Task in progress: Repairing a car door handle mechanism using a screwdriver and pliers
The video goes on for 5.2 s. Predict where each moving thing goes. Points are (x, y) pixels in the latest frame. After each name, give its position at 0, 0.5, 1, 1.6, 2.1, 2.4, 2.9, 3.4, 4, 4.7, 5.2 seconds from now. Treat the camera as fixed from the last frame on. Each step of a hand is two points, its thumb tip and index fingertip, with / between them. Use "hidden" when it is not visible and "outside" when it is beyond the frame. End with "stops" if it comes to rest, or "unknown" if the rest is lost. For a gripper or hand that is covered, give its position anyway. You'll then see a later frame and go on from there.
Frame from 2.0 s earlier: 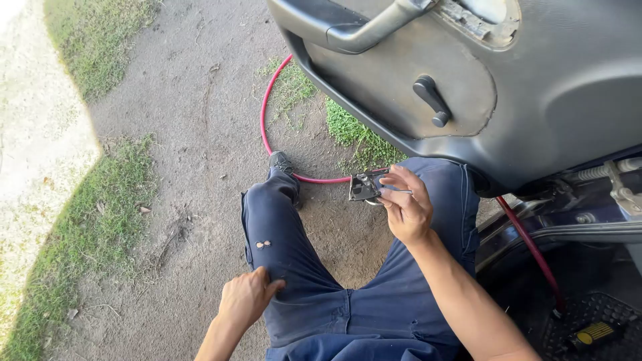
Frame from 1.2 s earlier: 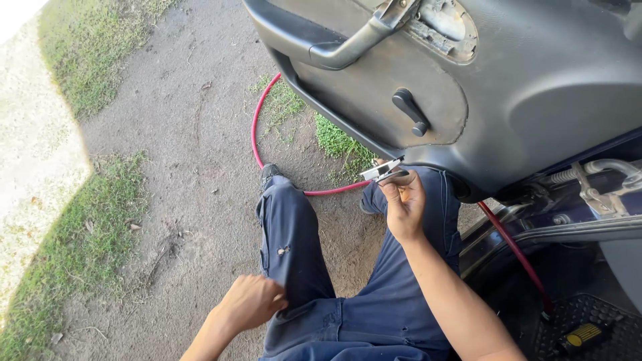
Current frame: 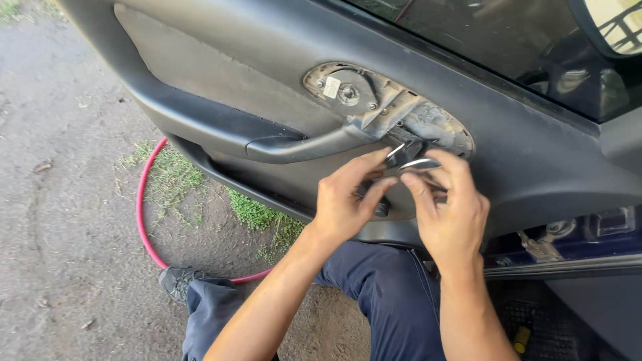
black and chrome door handle mechanism: (409, 157) (410, 144) (411, 149) (407, 160) (387, 173) (387, 177) (391, 171) (401, 160) (397, 157) (398, 151) (395, 143)
left hand: (392, 176)/(388, 151) (384, 170)/(379, 147) (396, 177)/(386, 166) (392, 173)/(389, 156) (370, 176)/(369, 156) (372, 181)/(371, 162) (375, 170)/(372, 153) (387, 163)/(383, 144) (386, 170)/(369, 142) (390, 167)/(371, 136) (395, 162)/(377, 128)
right hand: (406, 172)/(428, 152) (412, 156)/(430, 143) (404, 158)/(420, 133) (413, 194)/(429, 130) (412, 143)/(411, 126) (415, 132)/(411, 129) (412, 141)/(413, 135) (428, 158)/(405, 137) (418, 148)/(409, 138) (426, 146)/(409, 135) (416, 158)/(402, 142)

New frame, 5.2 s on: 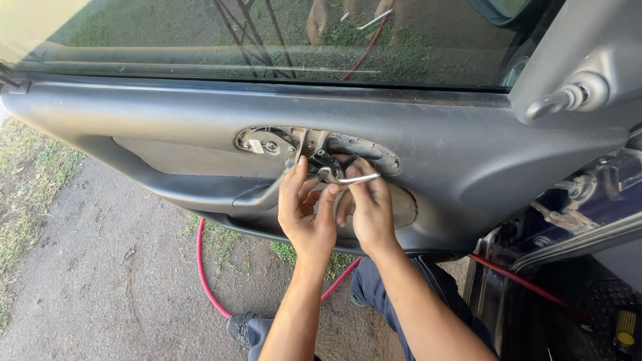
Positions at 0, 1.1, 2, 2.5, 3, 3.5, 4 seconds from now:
black and chrome door handle mechanism: (328, 168) (329, 168) (330, 171) (330, 169) (335, 160) (339, 179) (342, 209)
left hand: (330, 186)/(298, 164) (329, 188)/(299, 166) (334, 190)/(301, 171) (331, 190)/(301, 172) (333, 180)/(299, 166) (330, 195)/(304, 173) (336, 219)/(325, 210)
right hand: (355, 174)/(343, 163) (352, 181)/(341, 172) (356, 185)/(336, 176) (348, 196)/(340, 172) (339, 192)/(331, 168) (333, 199)/(321, 181) (341, 209)/(341, 189)

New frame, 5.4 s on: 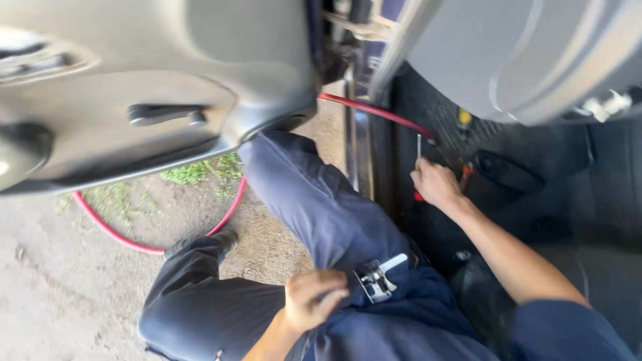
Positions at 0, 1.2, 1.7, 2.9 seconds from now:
red and black screwdriver: (418, 172) outside outside outside
left hand: (347, 294)/(345, 286) outside outside (0, 234)/outside
right hand: (416, 172)/(421, 173) outside outside outside

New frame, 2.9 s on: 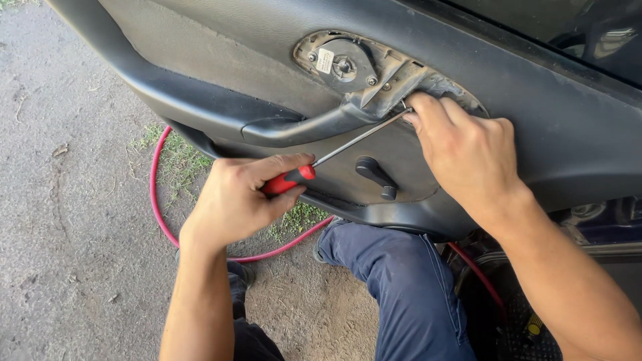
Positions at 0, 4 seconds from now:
red and black screwdriver: (309, 170) (288, 161)
left hand: (291, 192)/(307, 159) (316, 161)/(294, 158)
right hand: (412, 109)/(419, 108) outside

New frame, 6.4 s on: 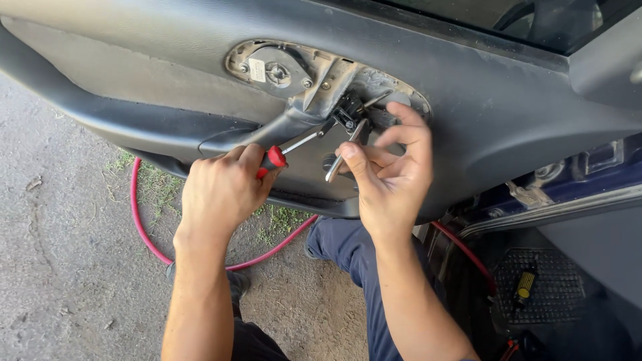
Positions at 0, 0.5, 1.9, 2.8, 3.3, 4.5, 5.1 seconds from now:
black and chrome door handle mechanism: (350, 118) (355, 108) (327, 175) (353, 124) (352, 112) (336, 113) (348, 102)
left hand: (276, 169)/(249, 166) (274, 171)/(252, 167) (277, 169)/(255, 163) (275, 169)/(256, 162) (253, 158)/(251, 167) (267, 165)/(253, 164) (269, 157)/(255, 159)
right hand: (349, 145)/(379, 148) (321, 145)/(330, 135) (335, 206)/(336, 179) (372, 140)/(356, 138) (373, 130)/(357, 130) (354, 134)/(339, 128) (341, 121)/(341, 97)

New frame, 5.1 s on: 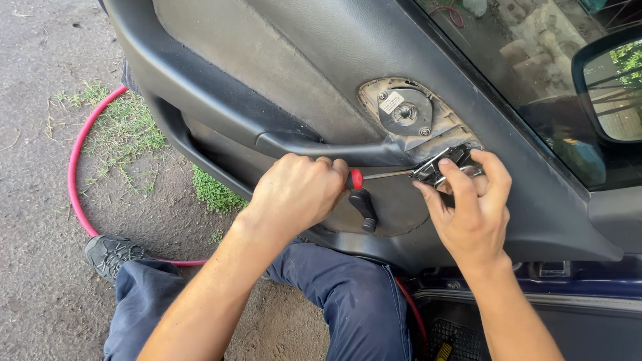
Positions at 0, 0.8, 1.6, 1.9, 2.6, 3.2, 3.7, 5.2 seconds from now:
black and chrome door handle mechanism: (444, 167) (423, 164) (427, 173) (431, 178) (433, 173) (441, 186) (438, 195) (430, 205)
red and black screwdriver: (357, 178) (357, 172) (359, 177) (358, 180) (348, 185) (348, 192) (305, 202) (389, 236)
left hand: (344, 182)/(327, 178) (320, 176)/(328, 195) (341, 186)/(326, 180) (326, 185)/(326, 193) (342, 210)/(315, 204) (338, 209)/(320, 207) (270, 214)/(277, 224) (387, 253)/(382, 213)
right hand: (425, 178)/(445, 162) (420, 194)/(445, 158) (422, 182)/(445, 177) (420, 184)/(442, 186) (422, 185)/(450, 189) (425, 196)/(452, 199) (421, 204)/(444, 198) (434, 220)/(422, 202)

